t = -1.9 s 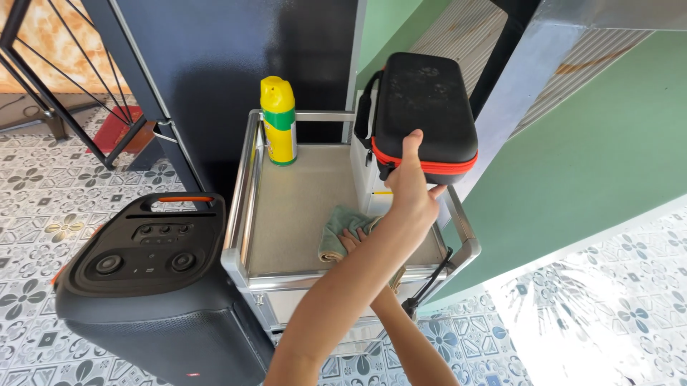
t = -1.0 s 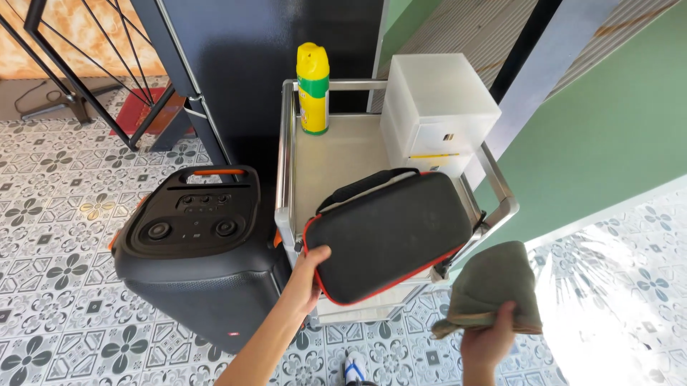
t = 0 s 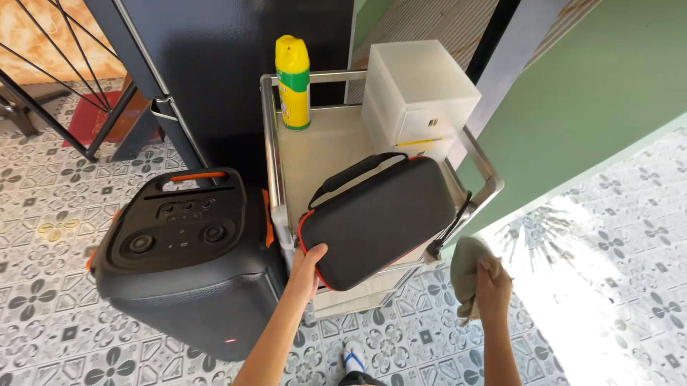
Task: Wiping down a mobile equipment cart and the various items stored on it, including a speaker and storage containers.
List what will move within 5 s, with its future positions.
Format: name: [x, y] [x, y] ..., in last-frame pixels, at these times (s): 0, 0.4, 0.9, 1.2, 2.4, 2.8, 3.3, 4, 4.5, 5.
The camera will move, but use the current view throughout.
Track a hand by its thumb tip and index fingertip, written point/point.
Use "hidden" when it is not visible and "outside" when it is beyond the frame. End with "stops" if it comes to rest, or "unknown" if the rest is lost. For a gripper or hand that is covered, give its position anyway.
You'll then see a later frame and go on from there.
black zip case with red trim: [378, 223] [382, 227] [382, 227] [375, 225] [383, 227] [386, 208] [387, 227] [378, 250] [404, 237] [418, 225]
green cleaning cloth: [472, 274] [399, 275] [456, 221] [397, 241] [468, 290] [365, 246] [451, 262] [428, 217] [479, 194] [348, 226]
left hand: [322, 248]/[321, 228] [330, 253]/[325, 228] [333, 257]/[318, 227] [340, 257]/[322, 226] [336, 250]/[324, 221] [324, 243]/[323, 226] [337, 255]/[324, 220] [354, 285]/[329, 235] [362, 287]/[338, 233] [359, 291]/[347, 244]
right hand: [488, 264]/[488, 259] [376, 298]/[394, 274] [458, 217]/[463, 210] [375, 272]/[385, 238] [483, 288]/[482, 285] [337, 282]/[335, 241] [470, 240]/[473, 229] [432, 224]/[435, 201] [480, 171]/[482, 181] [348, 255]/[322, 236]

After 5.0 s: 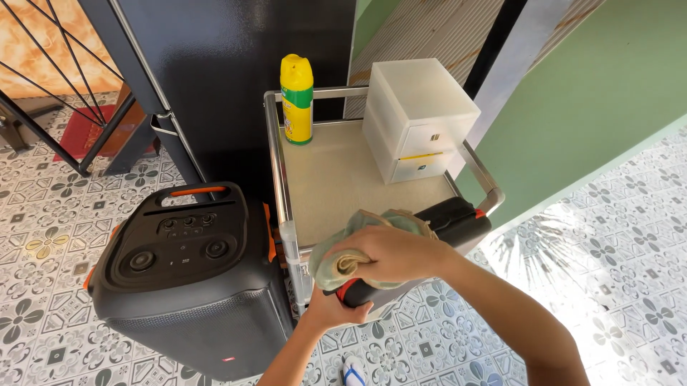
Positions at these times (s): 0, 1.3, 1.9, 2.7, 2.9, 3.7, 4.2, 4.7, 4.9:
black zip case with red trim: [424, 236] [381, 235] [338, 244] [330, 203] stops
green cleaning cloth: [360, 241] [459, 253] [394, 266] [511, 153] [489, 85] [441, 129] [426, 97] [400, 64] [447, 70]
left hand: [368, 306]/[355, 258] [325, 257]/[309, 232] [318, 294]/[310, 284] [371, 272]/[375, 267] [391, 184]/[389, 185] [398, 152]/[379, 154] [396, 145]/[382, 151] stops
right hand: [361, 272]/[333, 252] [461, 245]/[451, 235] [396, 262]/[387, 262] [552, 150]/[538, 137] [485, 101]/[491, 79] [432, 120]/[417, 98] [432, 129]/[412, 104] [384, 68]/[390, 65] [444, 58]/[449, 59]

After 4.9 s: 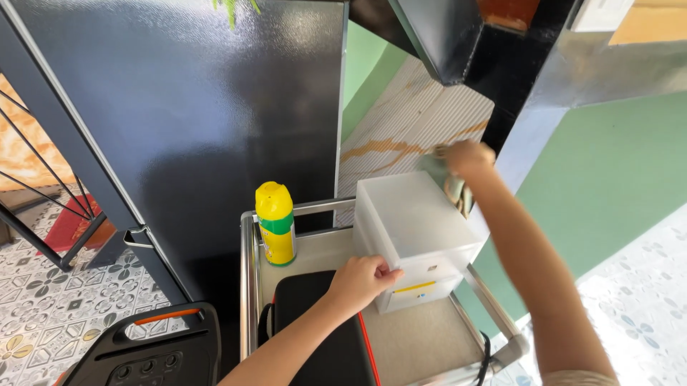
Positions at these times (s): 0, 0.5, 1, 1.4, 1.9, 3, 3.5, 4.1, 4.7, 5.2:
green cleaning cloth: [451, 174] [471, 216] [468, 190] [432, 177] [455, 218] [485, 214] [406, 286] [408, 354] [371, 240] [374, 268]
translucent white drawer box: [413, 240] [413, 240] [413, 240] [413, 240] [410, 246] [404, 247] [316, 320] [306, 321] [293, 331] [304, 331]
left hand: [401, 277]/[385, 280] [403, 278]/[387, 283] [405, 281]/[378, 284] [400, 277]/[378, 283] [374, 266]/[359, 218] [371, 264]/[351, 216] [247, 355]/[245, 275] [223, 368]/[258, 350] [211, 382]/[244, 359] [229, 376]/[261, 357]
right hand: [447, 163]/[452, 162] [445, 217]/[446, 220] [456, 234]/[449, 214] [381, 192]/[375, 176] [446, 195]/[442, 194] [493, 241]/[458, 223] [418, 305]/[379, 290] outside/[377, 352] [359, 257]/[356, 243] [365, 280]/[359, 251]

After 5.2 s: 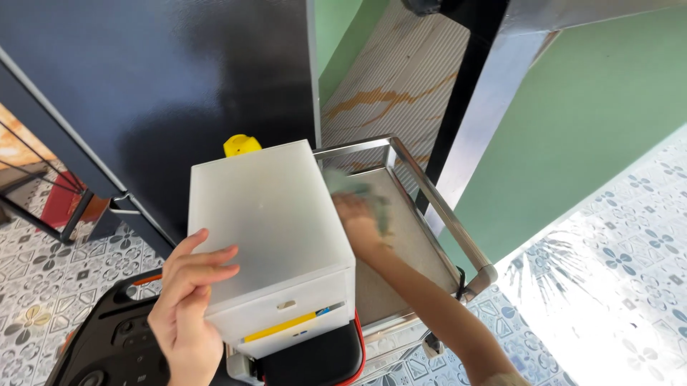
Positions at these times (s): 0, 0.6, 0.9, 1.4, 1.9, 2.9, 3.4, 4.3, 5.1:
green cleaning cloth: [360, 204] [416, 194] [384, 257] [419, 213] [420, 236] [431, 183] [329, 149] [453, 214] [376, 253]
translucent white drawer box: [274, 247] [267, 231] [264, 231] [254, 231] [250, 237] [263, 232] [270, 232] [268, 222] [277, 236]
left hand: [205, 287]/[235, 271] [198, 283]/[229, 267] [196, 287]/[223, 270] [176, 285]/[200, 278] [178, 288]/[193, 280] [192, 279]/[214, 275] [199, 289]/[222, 286] [195, 280]/[224, 262] [188, 237]/[224, 232]
right hand: [351, 216]/[344, 188] [404, 194]/[411, 177] [392, 281]/[363, 258] [404, 222]/[410, 198] [413, 253]/[412, 229] [422, 203]/[415, 179] [291, 150]/[295, 137] [459, 252]/[442, 237] [361, 202]/[332, 189]

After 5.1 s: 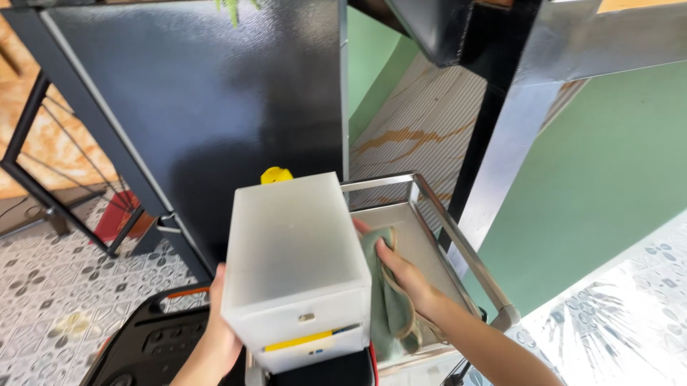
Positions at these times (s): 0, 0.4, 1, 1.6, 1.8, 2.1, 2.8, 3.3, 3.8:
green cleaning cloth: [389, 295] [439, 289] [517, 340] [522, 368] outside outside [418, 337] [414, 318] [454, 316]
translucent white drawer box: [298, 270] [350, 243] [447, 305] [455, 330] [453, 327] [443, 292] [415, 219] [412, 209] [390, 214]
left hand: [220, 265]/[251, 262] [261, 245]/[289, 219] [379, 284]/[390, 269] [411, 385]/[374, 335] outside/[376, 369] [404, 349]/[396, 297] [388, 265]/[381, 218] [381, 246]/[371, 199] [302, 382]/[290, 358]
right hand: [377, 245]/[352, 230] [432, 230]/[416, 239] [505, 282]/[488, 277] [535, 337]/[526, 314] outside outside/[451, 372] [413, 293]/[408, 281] [412, 266]/[406, 257] [481, 278]/[475, 280]

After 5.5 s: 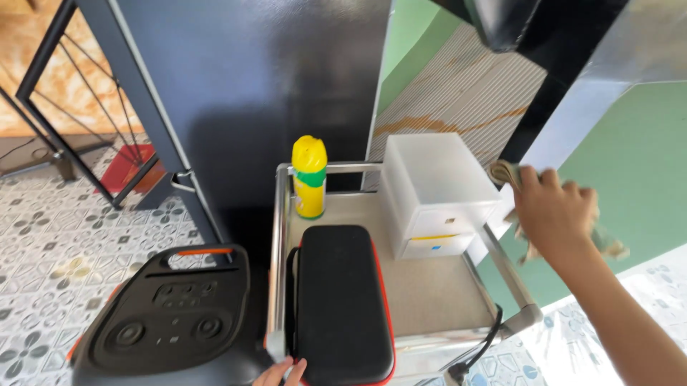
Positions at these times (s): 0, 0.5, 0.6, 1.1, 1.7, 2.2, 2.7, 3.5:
black zip case with red trim: [343, 303] [348, 313] [348, 317] [423, 280] [472, 160] [476, 138] [476, 138] [467, 141]
green cleaning cloth: [542, 209] outside outside outside [496, 253] [507, 230] [506, 237] [520, 385]
yellow and green spray can: [309, 177] [309, 177] [309, 177] [309, 177] [309, 177] [309, 177] [309, 177] [328, 169]
left hand: [299, 366]/[300, 358] outside/[313, 351] outside/[315, 343] outside/[401, 349] [482, 229]/[464, 181] [499, 202]/[481, 157] [492, 202]/[480, 160] [349, 174]/[306, 159]
right hand: [518, 192]/[531, 178] outside/[391, 381] outside/[382, 372] [498, 376]/[470, 371] [532, 229]/[523, 195] [539, 201]/[526, 188] [539, 207]/[528, 188] [569, 381]/[541, 349]

